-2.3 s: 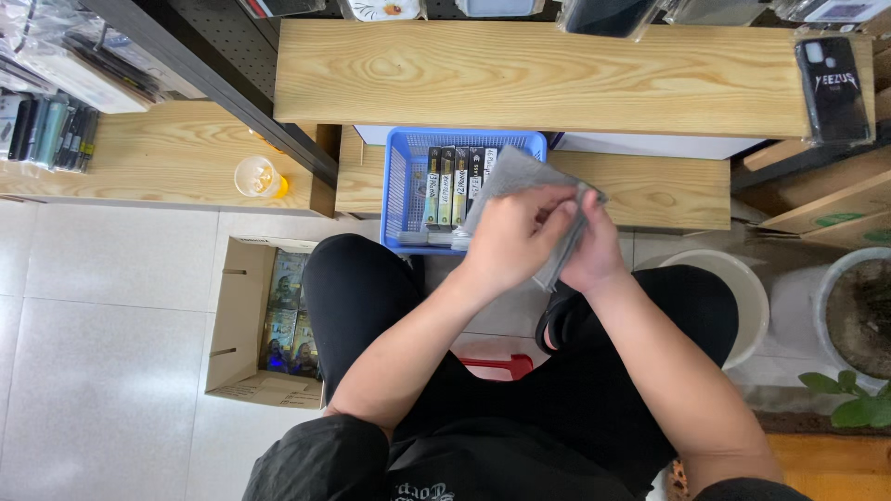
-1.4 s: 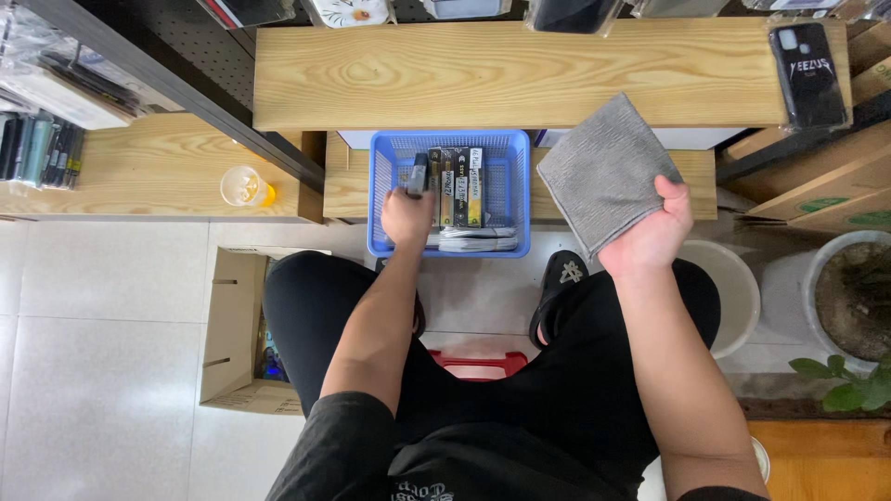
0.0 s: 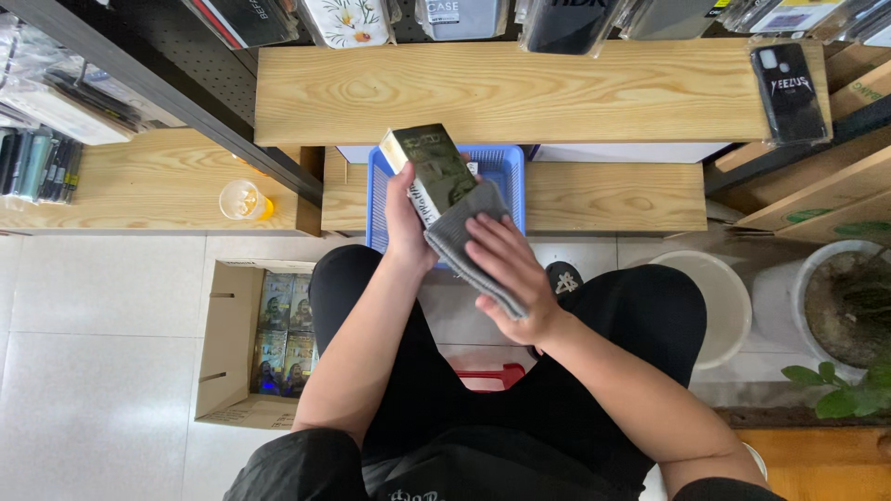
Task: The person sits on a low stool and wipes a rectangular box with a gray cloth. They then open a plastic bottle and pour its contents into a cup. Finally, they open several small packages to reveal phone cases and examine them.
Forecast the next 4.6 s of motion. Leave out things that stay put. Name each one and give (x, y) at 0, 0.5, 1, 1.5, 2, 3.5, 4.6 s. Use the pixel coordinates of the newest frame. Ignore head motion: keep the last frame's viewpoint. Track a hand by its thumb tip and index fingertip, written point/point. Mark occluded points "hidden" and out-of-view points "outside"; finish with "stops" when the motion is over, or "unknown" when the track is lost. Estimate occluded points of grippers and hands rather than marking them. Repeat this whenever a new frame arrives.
gray cloth: (473, 239) (511, 196) (449, 271) (500, 212) (501, 200) (454, 250) (466, 218)
holographic green and gold screen protector box: (437, 188) (485, 251) (437, 200) (475, 254) (478, 249) (443, 206) (462, 214)
left hand: (410, 158)/(448, 144) (469, 196)/(502, 182) (377, 160)/(450, 142) (466, 200)/(507, 195) (460, 188)/(503, 189) (389, 171)/(467, 169) (424, 155)/(481, 162)
right hand: (479, 305)/(464, 244) (488, 261)/(498, 188) (421, 336)/(411, 279) (472, 260)/(478, 198) (494, 232)/(498, 178) (437, 324)/(422, 259) (442, 271)/(436, 213)

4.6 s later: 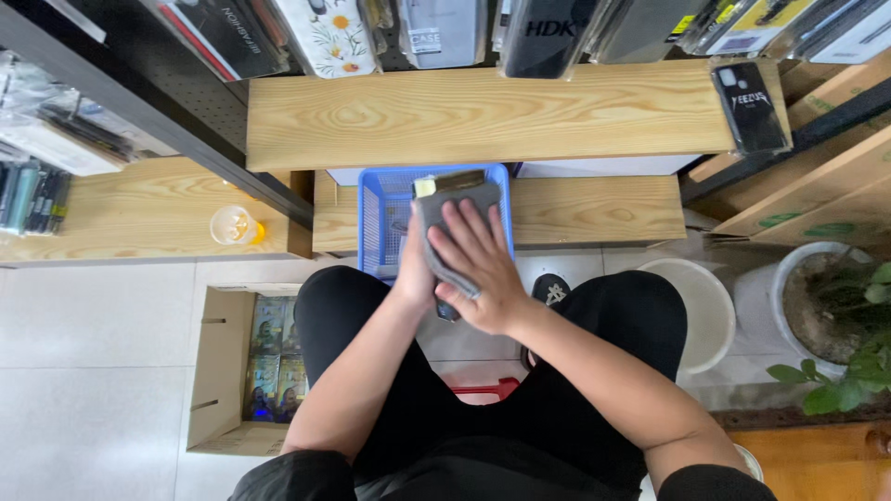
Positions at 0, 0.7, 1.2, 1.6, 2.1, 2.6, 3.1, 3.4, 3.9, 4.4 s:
gray cloth: (457, 234) (497, 213) (492, 175) (486, 147) (466, 181) (478, 204) (509, 179) (424, 236) (468, 154) (440, 234)
holographic green and gold screen protector box: (452, 230) (472, 256) (463, 214) (467, 190) (439, 197) (443, 213) (445, 205) (421, 182) (461, 234) (395, 186)
left hand: (415, 176)/(468, 181) (467, 275)/(479, 221) (457, 225)/(470, 178) (453, 218)/(465, 166) (454, 215)/(454, 159) (459, 233)/(467, 177) (410, 170)/(452, 171) (377, 151)/(437, 154) (462, 185)/(466, 184) (360, 164)/(395, 154)
right hand: (436, 285)/(427, 230) (537, 260)/(483, 198) (522, 211)/(471, 157) (513, 160)/(470, 137) (497, 237)/(449, 181) (501, 274)/(454, 214) (538, 162)/(477, 144) (410, 298)/(391, 245) (483, 167)/(472, 117) (449, 298)/(423, 228)

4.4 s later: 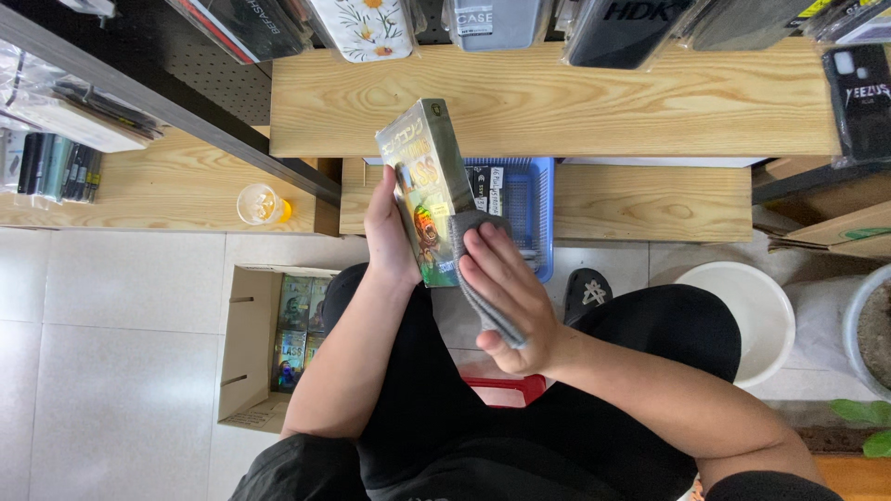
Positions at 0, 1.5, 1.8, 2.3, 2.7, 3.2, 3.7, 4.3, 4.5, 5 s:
gray cloth: (480, 271) (526, 232) (491, 248) (558, 190) (552, 201) (457, 266) (500, 213) (456, 264) (494, 220) (558, 183)
holographic green and gold screen protector box: (429, 192) (449, 203) (427, 202) (505, 247) (502, 255) (420, 194) (473, 256) (453, 200) (472, 258) (493, 259)
left hand: (391, 168)/(431, 153) (425, 177)/(422, 156) (409, 180)/(398, 155) (506, 223)/(488, 196) (519, 237)/(502, 199) (359, 157)/(422, 125) (456, 206)/(498, 182) (404, 184)/(433, 133) (452, 205)/(482, 167) (470, 222)/(497, 166)
right hand: (486, 349)/(460, 262) (546, 247)/(516, 185) (492, 277)/(477, 212) (579, 214)/(556, 145) (587, 210)/(550, 145) (437, 341)/(415, 280) (464, 269)/(467, 199) (435, 339)/(412, 279) (464, 283)/(453, 217) (595, 187)/(556, 137)

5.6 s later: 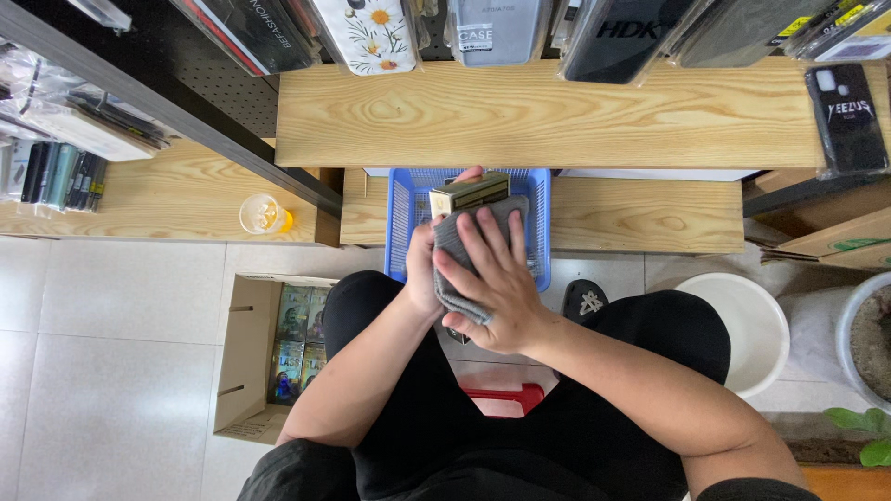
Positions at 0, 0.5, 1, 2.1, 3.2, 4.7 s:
gray cloth: (476, 255) (500, 208) (456, 258) (578, 204) (482, 287) (539, 230)
holographic green and gold screen protector box: (468, 237) (499, 286) (439, 202) (477, 249) (450, 218) (488, 247)
left hand: (440, 218)/(472, 167) (496, 243)/(517, 194) (391, 187)/(421, 141) (453, 209)/(464, 187) (424, 180)/(447, 176) (472, 225)/(457, 200)
right hand: (442, 324)/(433, 255) (514, 236)/(507, 161) (455, 336)/(423, 273) (612, 225)/(588, 195) (496, 359)/(471, 278) (544, 260)/(537, 193)

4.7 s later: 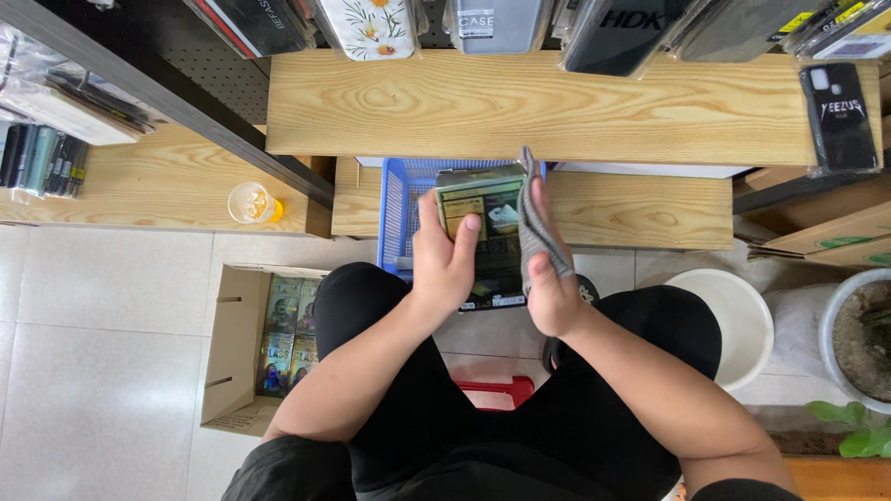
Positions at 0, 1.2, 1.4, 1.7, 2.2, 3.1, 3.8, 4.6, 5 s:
gray cloth: (539, 223) (519, 259) (570, 207) (518, 251) (538, 241) (550, 230) (573, 200) (505, 231) (577, 191)
holographic green and gold screen protector box: (486, 239) (460, 203) (481, 208) (451, 191) (459, 197) (461, 195) (476, 198) (483, 247) (523, 226)
left hand: (470, 217)/(455, 191) (493, 215)/(473, 171) (526, 209)/(494, 191) (480, 211)/(463, 175) (488, 212)/(460, 171) (497, 209)/(464, 174) (493, 220)/(478, 186) (464, 207)/(509, 200) (534, 281)/(504, 187)
right hand: (543, 253)/(537, 185) (560, 209)/(518, 187) (624, 176)/(565, 147) (547, 218)/(524, 199) (560, 210)/(531, 186) (561, 215)/(533, 182) (620, 181)/(557, 152) (469, 298)/(465, 229) (627, 190)/(576, 159)

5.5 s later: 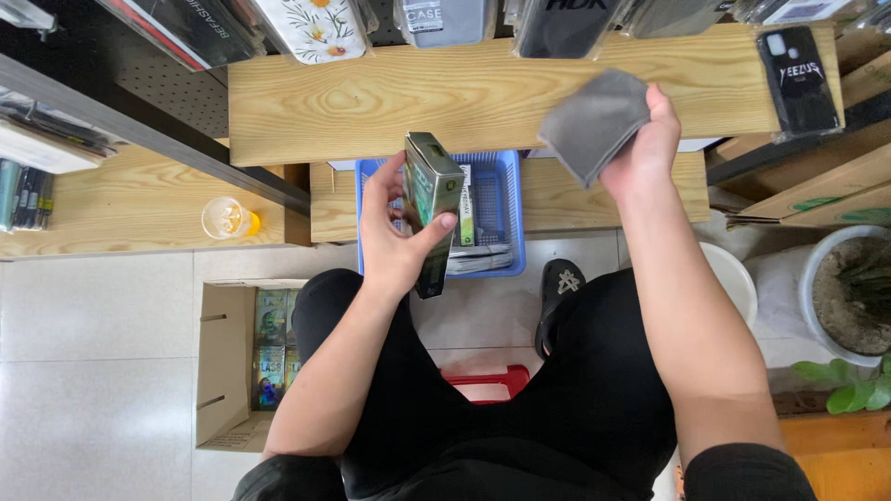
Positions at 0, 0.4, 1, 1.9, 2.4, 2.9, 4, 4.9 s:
gray cloth: (594, 125) (596, 105) stops
holographic green and gold screen protector box: (432, 209) (436, 212) (469, 208) (473, 214) (451, 192) (462, 185) (485, 121) (478, 113)
left hand: (454, 218)/(403, 157) (456, 220)/(408, 160) (475, 236)/(457, 170) (491, 248)/(476, 185) (477, 229)/(416, 153) (492, 224)/(405, 151) (216, 184)/(198, 166) (207, 171)/(195, 152)
right hand: (656, 85)/(617, 84) (624, 93)/(622, 89) (497, 193)/(495, 165) (508, 184)/(506, 152) (472, 238)/(472, 195) (482, 191)/(517, 181) (531, 104)/(571, 79) (515, 143)/(526, 128)

